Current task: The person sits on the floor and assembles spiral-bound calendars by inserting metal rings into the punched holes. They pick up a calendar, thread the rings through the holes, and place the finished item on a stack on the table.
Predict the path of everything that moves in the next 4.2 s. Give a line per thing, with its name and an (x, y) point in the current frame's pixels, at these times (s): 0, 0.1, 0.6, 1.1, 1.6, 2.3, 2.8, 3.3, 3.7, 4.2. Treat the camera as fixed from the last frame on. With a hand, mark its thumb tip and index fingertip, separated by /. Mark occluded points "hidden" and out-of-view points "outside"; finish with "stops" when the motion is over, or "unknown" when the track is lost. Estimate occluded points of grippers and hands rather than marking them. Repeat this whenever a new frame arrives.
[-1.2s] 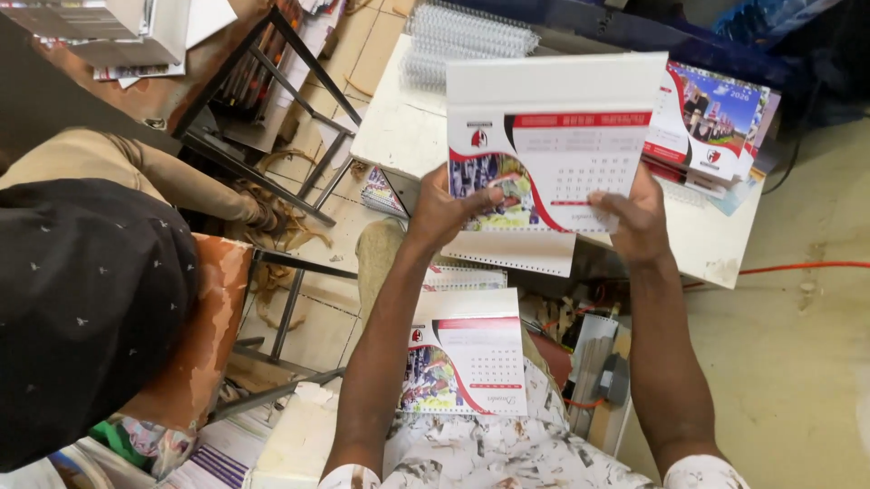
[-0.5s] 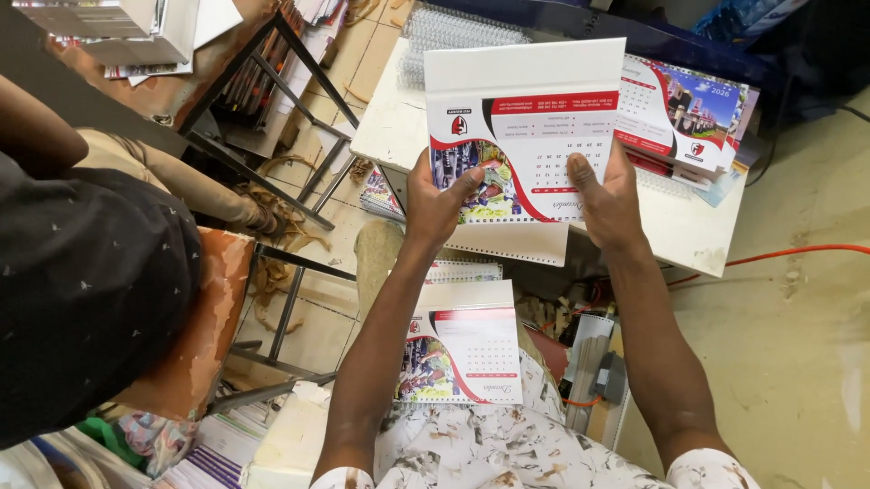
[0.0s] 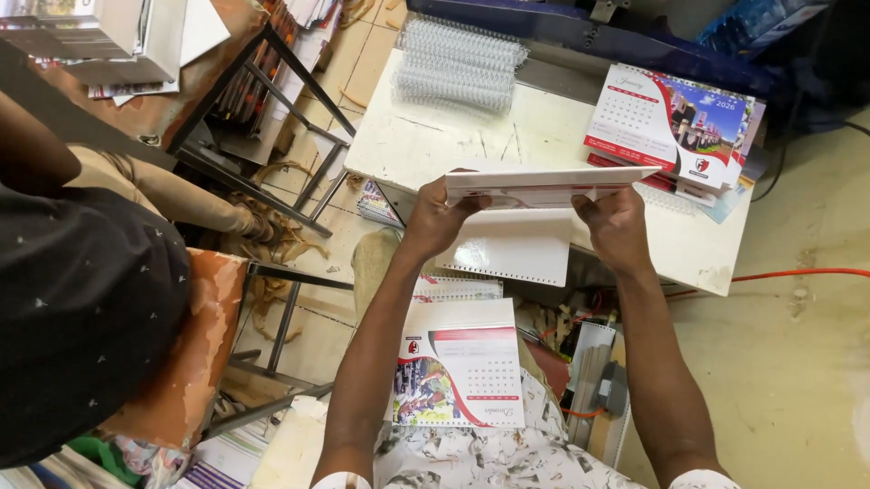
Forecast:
white and red desk calendar with punched holes: (541, 187) (530, 196) (535, 171) (556, 161) (557, 175) (500, 238) (509, 230) stops
left hand: (492, 202)/(491, 186) (489, 208)/(490, 193) (492, 219)/(482, 200) (518, 237)/(498, 199) (515, 252)/(494, 213) (447, 299)/(453, 298) (462, 279)/(467, 280) (468, 281)/(471, 285) stops
right hand: (576, 208)/(581, 191) (562, 208)/(565, 199) (564, 214)/(568, 195) (598, 207)/(598, 190) (583, 216)/(585, 208) (553, 243)/(552, 247) (620, 229)/(630, 219) (621, 197)/(622, 186) (623, 205)/(602, 190) (497, 304)/(487, 295)

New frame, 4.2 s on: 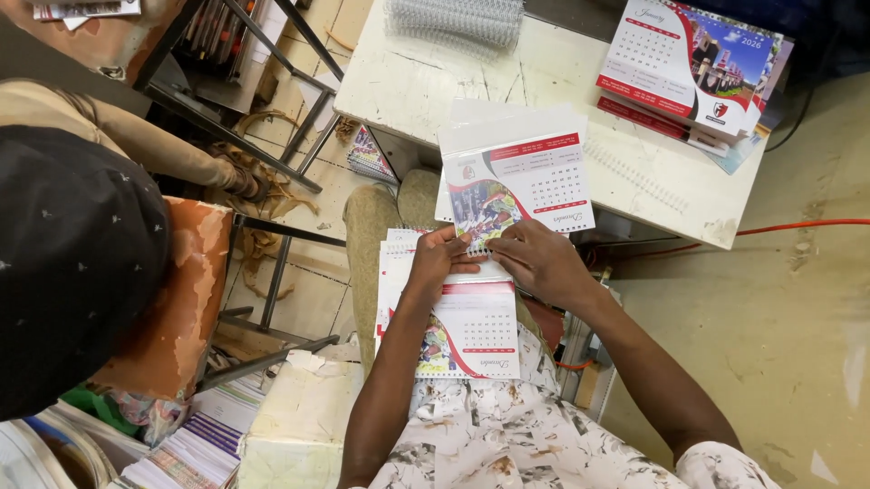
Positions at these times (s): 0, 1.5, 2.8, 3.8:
white and red desk calendar with punched holes: (518, 183) (519, 188) (538, 173) (549, 100)
left hand: (468, 235)/(474, 236) (479, 242)/(480, 238) (482, 221)/(482, 202) (494, 147)/(472, 117)
right hand: (498, 257)/(488, 248) (492, 255)/(498, 254) (597, 173)/(583, 167) (589, 155)/(595, 110)

